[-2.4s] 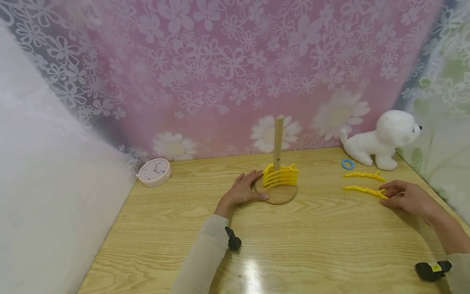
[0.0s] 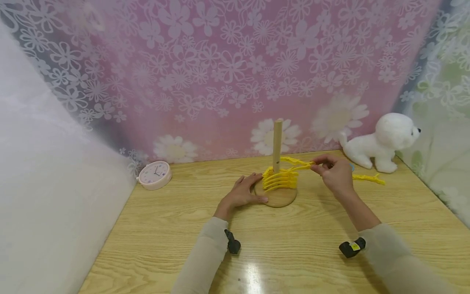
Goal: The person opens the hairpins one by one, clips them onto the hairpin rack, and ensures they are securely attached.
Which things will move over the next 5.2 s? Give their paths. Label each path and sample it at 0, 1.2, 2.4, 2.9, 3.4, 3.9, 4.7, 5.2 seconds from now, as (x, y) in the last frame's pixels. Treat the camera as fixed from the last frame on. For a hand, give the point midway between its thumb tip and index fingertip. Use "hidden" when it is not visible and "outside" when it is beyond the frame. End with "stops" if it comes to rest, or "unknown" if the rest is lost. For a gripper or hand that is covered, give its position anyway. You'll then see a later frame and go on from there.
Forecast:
yellow hairpin: (298, 164) (280, 166) stops
yellow hairpin: (366, 177) (366, 177) (366, 177) (366, 177) (364, 177) (362, 177) (355, 180) (354, 180)
right hand: (315, 164) (296, 164) (297, 166) (307, 167) (341, 170) (365, 172) (372, 178) (369, 181)

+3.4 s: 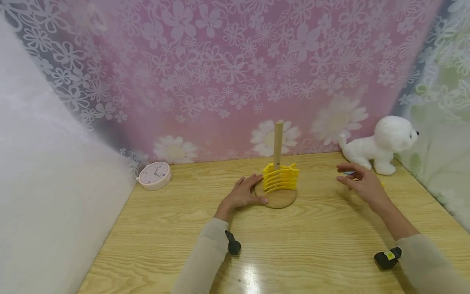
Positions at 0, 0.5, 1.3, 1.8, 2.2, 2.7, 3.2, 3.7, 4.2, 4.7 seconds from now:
yellow hairpin: (363, 179) (362, 179) (355, 181) (353, 181) (354, 183) (344, 170) (325, 162) (308, 158) (294, 158) (284, 160)
right hand: (340, 172) (364, 174) (371, 179) (369, 182) (370, 180) (363, 170) (345, 163) (328, 157) (311, 157) (301, 160)

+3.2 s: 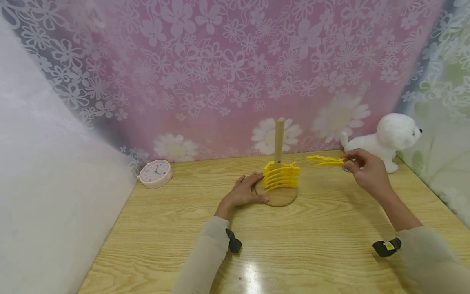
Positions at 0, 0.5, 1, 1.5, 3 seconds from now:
yellow hairpin: (327, 161) (310, 156) (295, 157) (285, 159) (283, 162)
right hand: (347, 161) (329, 155) (312, 156) (302, 158) (300, 160)

